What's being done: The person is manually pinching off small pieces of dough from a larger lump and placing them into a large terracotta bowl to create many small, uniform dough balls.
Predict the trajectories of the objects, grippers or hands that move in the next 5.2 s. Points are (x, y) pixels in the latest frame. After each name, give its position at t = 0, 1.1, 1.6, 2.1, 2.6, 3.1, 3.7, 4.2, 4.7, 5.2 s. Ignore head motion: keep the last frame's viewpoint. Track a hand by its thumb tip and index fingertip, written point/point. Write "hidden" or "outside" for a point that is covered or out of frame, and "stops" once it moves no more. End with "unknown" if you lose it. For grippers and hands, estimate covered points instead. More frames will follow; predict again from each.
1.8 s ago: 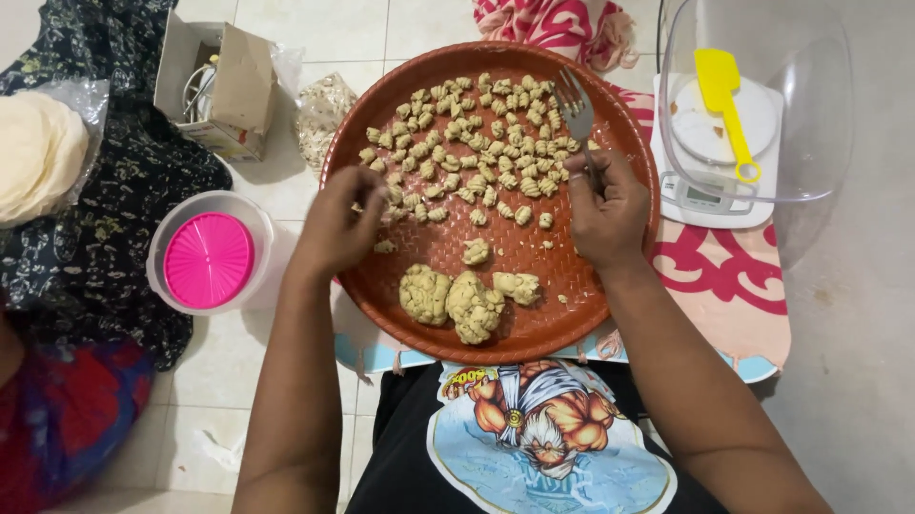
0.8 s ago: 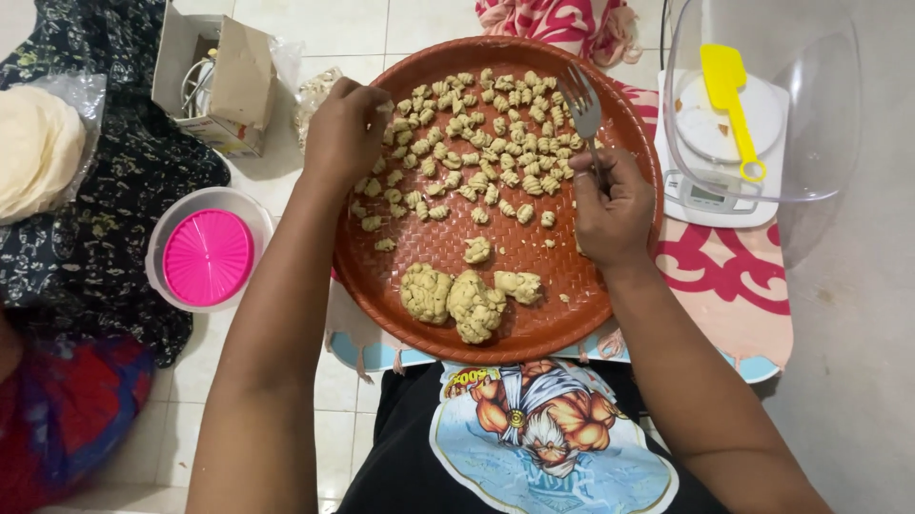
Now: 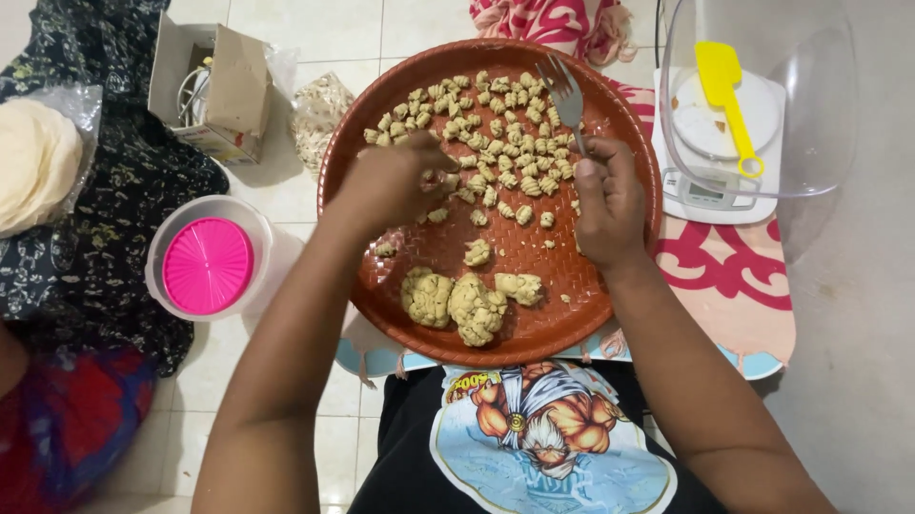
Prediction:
metal fork: (575, 124) (595, 118) (599, 120) (596, 124) (605, 126) (545, 174) (530, 176) (529, 179) (523, 179) (524, 169)
small piece of dough: (476, 253) hidden hidden (475, 249) (508, 223) (523, 183) (513, 193) (524, 195) (514, 192) (453, 144)
left hand: (441, 189)/(451, 174) (520, 216)/(521, 214) (523, 209)/(529, 186) (474, 271)/(463, 257) (504, 238)/(510, 216) (509, 186)/(524, 170) (513, 200)/(509, 180) (517, 212)/(507, 186) (512, 204)/(509, 186) (448, 154)/(441, 139)
right hand: (585, 163)/(576, 147) (608, 157)/(583, 148) (609, 157)/(587, 148) (608, 157)/(584, 149) (614, 159)/(594, 151) (528, 198)/(533, 160) (522, 206)/(523, 177) (530, 192)/(524, 192) (525, 190)/(517, 206) (536, 184)/(524, 199)

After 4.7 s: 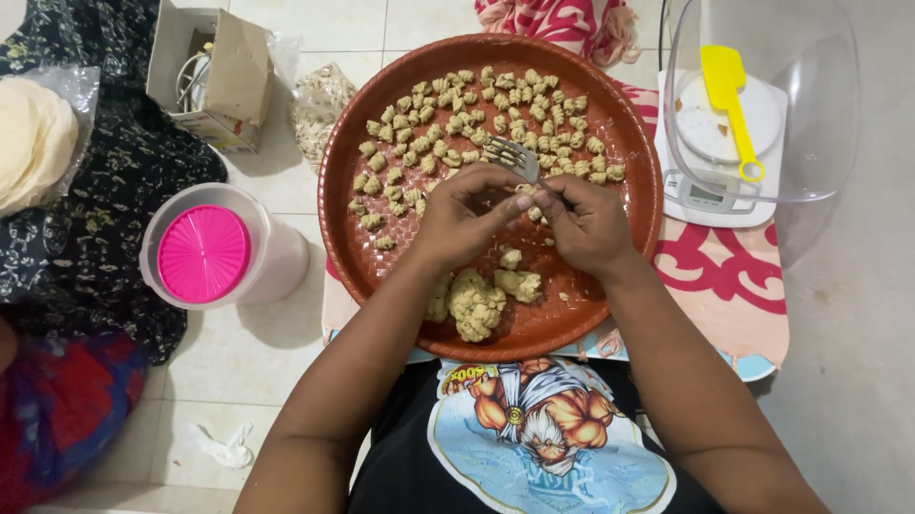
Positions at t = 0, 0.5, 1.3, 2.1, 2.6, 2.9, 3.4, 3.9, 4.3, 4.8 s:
metal fork: (536, 178) (537, 168) (514, 186) (512, 183) (514, 184) (515, 185) (514, 175) (510, 181) stops
small piece of dough: (526, 191) (467, 140) (474, 150) (470, 152) (474, 151) (478, 155) (468, 148) (477, 166) stops
left hand: (524, 203)/(521, 185) (462, 151)/(454, 136) (454, 152)/(466, 133) (455, 154)/(465, 134) (457, 150)/(464, 139) (464, 153)/(473, 144) (449, 147)/(474, 129) (460, 152)/(502, 158) (457, 151)/(503, 163) (456, 162)/(489, 187)
right hand: (538, 189)/(529, 205) (548, 184)/(535, 198) (530, 197)/(519, 224) (528, 196)/(527, 217) (529, 195)/(527, 218) (530, 197)/(531, 221) (526, 188)/(523, 202) (518, 188)/(522, 187) (516, 192)/(517, 189) (517, 193)/(517, 193)

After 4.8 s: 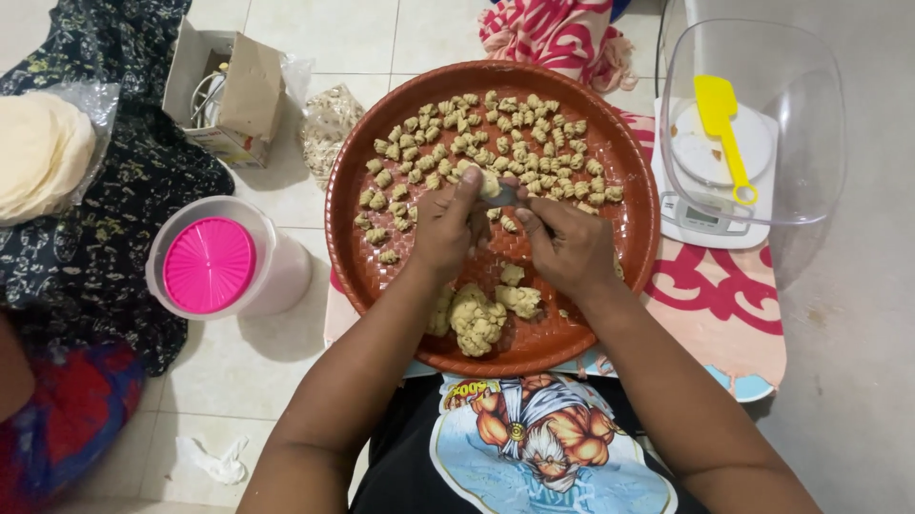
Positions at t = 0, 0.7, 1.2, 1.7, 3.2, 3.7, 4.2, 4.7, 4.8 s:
left hand: (463, 176)/(494, 201) (473, 184)/(502, 222) (511, 186)/(502, 220) (515, 197)/(501, 213) (486, 185)/(491, 180) (478, 175)/(482, 171) (476, 175)/(471, 169) stops

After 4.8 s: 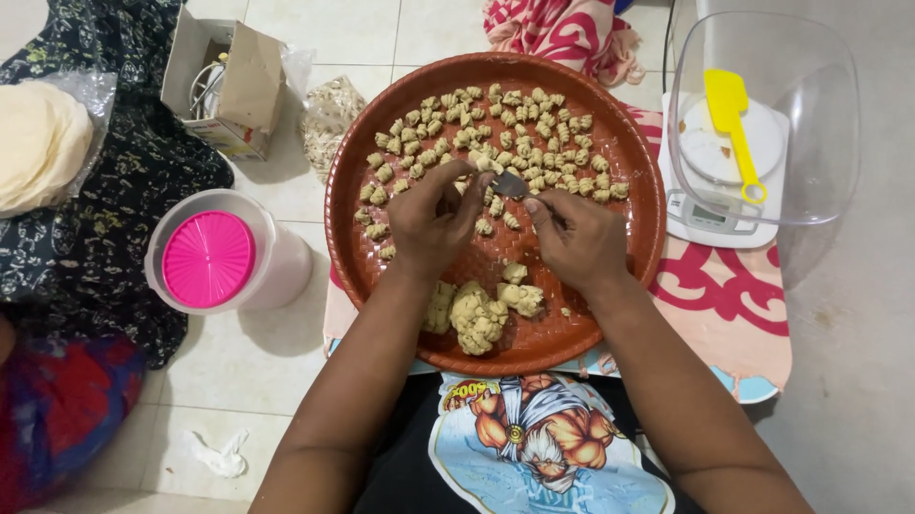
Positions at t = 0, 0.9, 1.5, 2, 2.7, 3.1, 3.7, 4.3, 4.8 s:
metal fork: (525, 193) (523, 196) (518, 197) (516, 196) (518, 198) (526, 194) (538, 198) (538, 211) (538, 217)
small piece of dough: (485, 164) (481, 166) (470, 170) (464, 169) (459, 167) (455, 148) hidden hidden hidden
left hand: (485, 172)/(474, 166) (493, 182)/(466, 160) (479, 166)/(461, 161) (463, 160)/(461, 159) (435, 151)/(453, 157) (450, 154)/(459, 153) (514, 214)/(508, 195) (504, 196)/(509, 164) (501, 200)/(498, 169)
right hand: (533, 198)/(536, 207) (530, 200)/(533, 210) (525, 201)/(532, 209) (525, 201)/(532, 208) (528, 203)/(528, 207) (533, 202)/(532, 206) (541, 204)/(537, 189) (539, 208)/(537, 194) (533, 215)/(536, 201)

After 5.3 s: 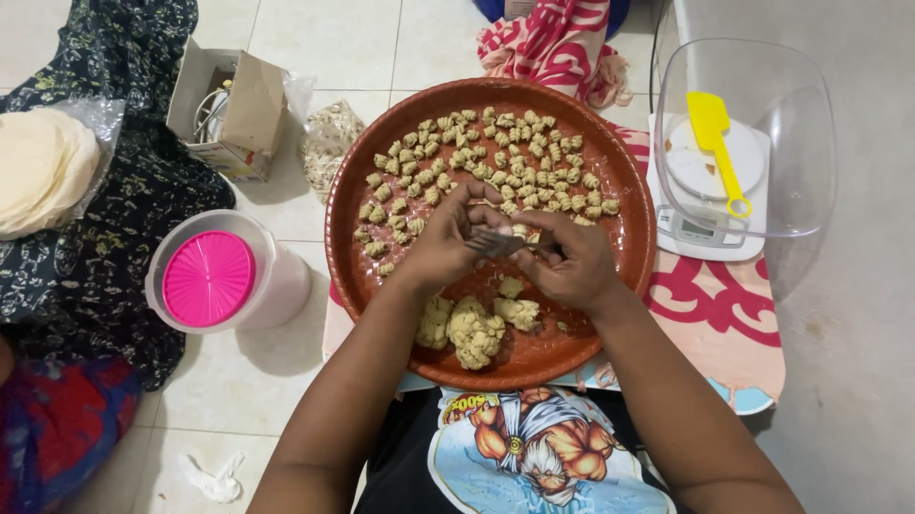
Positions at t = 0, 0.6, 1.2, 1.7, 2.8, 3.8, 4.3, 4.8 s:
metal fork: (522, 246) (526, 237) (518, 246) (525, 243) (580, 173) (532, 271) (539, 220) (557, 212)
small chunk of dough: (510, 287) (510, 287) (510, 287) (510, 287) (510, 287) (510, 287) (513, 242) (525, 217)
left hand: (508, 236)/(495, 193) (500, 235)/(503, 212) (505, 226)/(497, 197) (504, 226)/(489, 196) (443, 182)/(432, 175) (457, 190)/(447, 180) (460, 192)/(451, 177) (518, 232)/(520, 209)
right hand: (516, 246)/(516, 219) (524, 240)/(524, 213) (523, 246)/(517, 220) (520, 247)/(521, 221) (579, 209)/(592, 188) (543, 291)/(535, 276) (526, 254)/(527, 243) (544, 213)/(540, 242)

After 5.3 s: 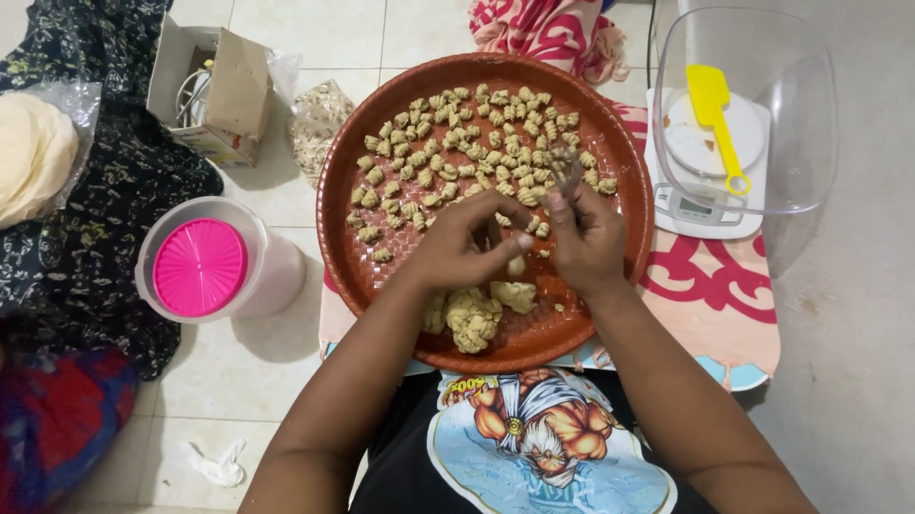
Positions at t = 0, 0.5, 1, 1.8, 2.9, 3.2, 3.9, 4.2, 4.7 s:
metal fork: (568, 191) (553, 194) (519, 215) (522, 211) (520, 213) (522, 212) (528, 201) (503, 195) (471, 193)
small chunk of dough: (516, 264) (505, 193) (484, 180) (496, 184) (499, 187) (497, 185) (501, 182) (469, 181) hidden
left hand: (524, 243)/(526, 225) (497, 195)/(497, 181) (473, 177)/(473, 162) (481, 181)/(485, 171) (487, 181)/(504, 193) (481, 180)/(505, 190) (507, 204)/(513, 198) (493, 186)/(512, 192) (439, 196)/(478, 194)
right hand: (555, 190)/(544, 215) (548, 202)/(532, 199) (528, 219)/(524, 250) (529, 212)/(533, 251) (525, 212)/(531, 253) (526, 211)/(532, 254) (535, 204)/(522, 245) (535, 210)/(537, 194) (502, 348)/(514, 340)

